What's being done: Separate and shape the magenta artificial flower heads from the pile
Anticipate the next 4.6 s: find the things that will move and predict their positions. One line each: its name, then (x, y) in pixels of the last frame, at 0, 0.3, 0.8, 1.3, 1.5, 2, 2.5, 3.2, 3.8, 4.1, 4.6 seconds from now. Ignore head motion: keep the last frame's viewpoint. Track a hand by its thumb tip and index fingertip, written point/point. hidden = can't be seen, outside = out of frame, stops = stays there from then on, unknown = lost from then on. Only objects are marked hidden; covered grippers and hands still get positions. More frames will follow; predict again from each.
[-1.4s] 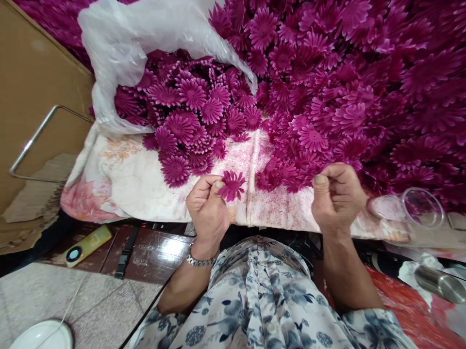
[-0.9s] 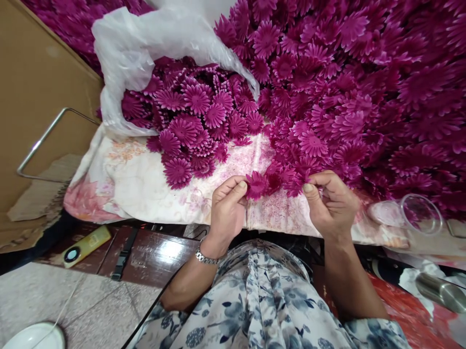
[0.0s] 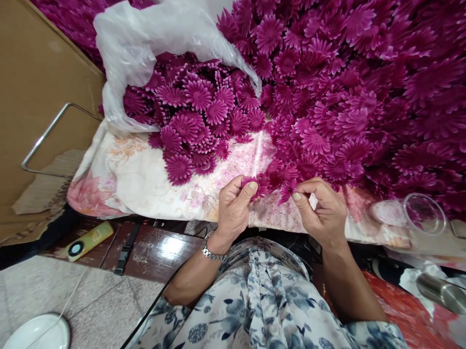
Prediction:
magenta fabric flower head: (259, 185) (262, 186) (269, 193) (266, 195) (254, 182) (265, 180) hidden hidden hidden hidden hidden
magenta fabric flower head: hidden hidden hidden hidden (273, 198) (273, 198) (283, 195) (280, 192) (284, 198) (282, 201) (281, 205)
single magenta flower layer: hidden hidden hidden (279, 194) (311, 172) hidden hidden hidden hidden hidden hidden
left hand: (259, 182)/(250, 193) (263, 181)/(254, 192) (271, 196)/(270, 204) (254, 193)/(253, 196) (251, 178)/(248, 183) (253, 178)/(262, 171) (265, 189)/(273, 185) (280, 199)/(278, 199) (282, 204)/(279, 205) stops
right hand: (295, 195)/(296, 198) (294, 197)/(293, 200) (276, 199)/(274, 198) (292, 194)/(290, 198) (316, 172)/(312, 171) (277, 199)/(279, 192) (291, 196)/(287, 193) (285, 201)/(286, 178) (290, 196)/(292, 204) (289, 196)/(290, 207) (282, 196)/(289, 211)

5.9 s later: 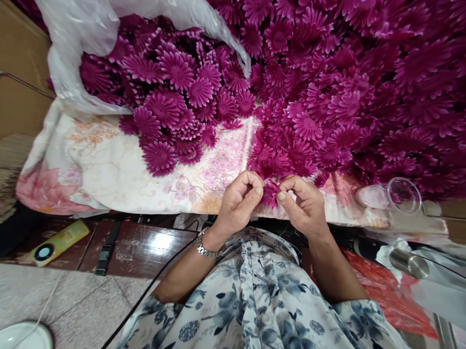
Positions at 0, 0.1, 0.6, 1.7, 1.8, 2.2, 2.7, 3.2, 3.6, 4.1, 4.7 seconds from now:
magenta fabric flower head: (270, 193) (270, 193) (286, 200) (281, 185) (282, 186) (280, 189) (278, 193) (276, 191) (294, 199) hidden hidden
left hand: (263, 187)/(258, 193) (267, 191)/(261, 193) (247, 174)/(246, 182) (274, 187)/(272, 190) (270, 184)/(271, 184) (269, 194)/(275, 186) (268, 193)/(272, 196) (268, 193)/(271, 195) (246, 179)/(249, 185) (260, 186)/(258, 149) (270, 159)/(282, 144)
right hand: (277, 192)/(281, 199) (277, 193)/(281, 200) (283, 196)/(290, 205) (283, 188)/(284, 191) (285, 188)/(285, 192) (283, 185)/(290, 197) (288, 193)/(281, 200) (277, 193)/(277, 199) (295, 191)/(301, 205) (309, 172)/(307, 169) (286, 168)/(286, 151)

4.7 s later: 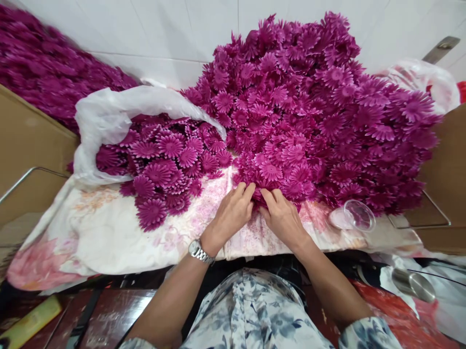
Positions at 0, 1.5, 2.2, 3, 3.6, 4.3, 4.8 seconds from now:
stack of magenta flower layers: (151, 213) (149, 220) (240, 213) hidden hidden hidden hidden
left hand: (248, 200)/(256, 186) (141, 215)/(137, 218) (223, 200)/(239, 199) (232, 200)/(240, 193) (226, 201)/(243, 178) (224, 205)/(229, 178) (240, 194)/(245, 181)
right hand: (264, 205)/(261, 191) (268, 212)/(258, 207) (246, 217)/(239, 205) (231, 205)/(225, 177) (229, 195)/(219, 167) (221, 222)/(216, 178) (226, 226)/(222, 171)

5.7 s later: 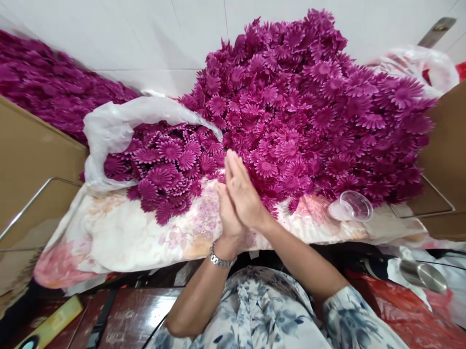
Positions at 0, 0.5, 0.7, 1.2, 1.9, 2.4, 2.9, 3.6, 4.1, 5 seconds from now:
stack of magenta flower layers: hidden (226, 204) (229, 204) (237, 204) (246, 213) (251, 216) (257, 218) (254, 221) (248, 217) (250, 217)
left hand: (226, 182)/(245, 167) (217, 183)/(231, 177) (218, 184)/(237, 175) (244, 203)/(242, 191) (252, 212)/(249, 202) (257, 214)/(255, 204) (259, 220)/(262, 219) (253, 220)/(259, 219) (249, 218)/(251, 213) (252, 216)/(257, 210)
right hand: (229, 185)/(226, 152) (239, 201)/(233, 187) (236, 213)/(235, 198) (293, 216)/(293, 197) (341, 217)/(351, 208) (297, 214)/(290, 216) (260, 220)/(262, 218) (266, 217)/(263, 220) (267, 209)/(267, 197) (253, 221)/(251, 218)

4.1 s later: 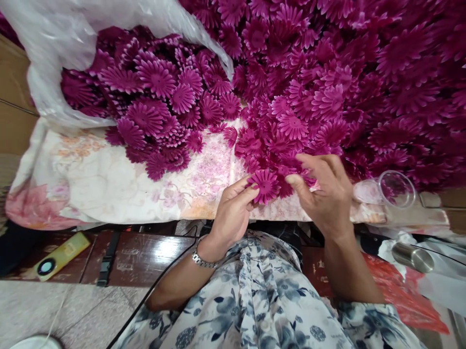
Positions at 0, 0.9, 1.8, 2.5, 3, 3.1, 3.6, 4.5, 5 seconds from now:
stack of magenta flower layers: (263, 185) (264, 185) (261, 185) (258, 181) (258, 180) (258, 178) (268, 181) (260, 173) (253, 175)
left hand: (266, 186)/(267, 181) (268, 184)/(272, 178) (271, 191)/(269, 173) (262, 182)/(260, 165) (259, 181)/(256, 165) (261, 179)/(257, 163) (266, 183)/(265, 165) (266, 175)/(261, 159) (252, 174)/(251, 158)
right hand: (287, 179)/(290, 164) (267, 190)/(264, 186) (268, 185)/(267, 193) (265, 176)/(262, 179) (296, 157)/(293, 162) (298, 153)/(297, 151) (288, 167)/(281, 165) (264, 175)/(263, 172) (264, 166)/(259, 169)

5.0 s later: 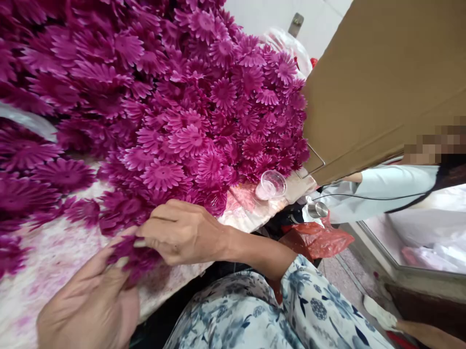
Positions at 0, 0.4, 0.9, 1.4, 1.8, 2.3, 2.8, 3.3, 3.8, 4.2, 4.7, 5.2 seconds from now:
stack of magenta flower layers: (135, 256) (128, 253) (133, 265) (128, 276) (125, 282) (134, 281) (140, 275) (145, 270) (123, 256) (131, 259) (134, 264) (141, 261)
magenta fabric flower head: hidden (155, 219) (175, 226) (164, 244) (167, 242) (171, 250) (173, 240) hidden hidden hidden hidden hidden
left hand: (136, 253)/(122, 237) (124, 246)/(109, 239) (124, 262)/(129, 246) (141, 254)/(148, 253) (148, 260)/(151, 255) (155, 264)/(162, 266) (111, 246)/(110, 224) (144, 263)/(145, 242) (121, 254)/(111, 238) (128, 267)/(131, 242) (134, 265)/(127, 244) (137, 262)/(136, 243)
right hand: (144, 238)/(144, 240) (160, 217)/(155, 217) (170, 223)/(175, 231) (147, 263)/(142, 238) (159, 242)/(172, 246) (146, 267)/(184, 258) (168, 212)/(165, 195) (169, 217)/(162, 205) (176, 227)/(165, 221) (138, 262)/(148, 257) (170, 222)/(167, 227) (145, 255)/(152, 256)

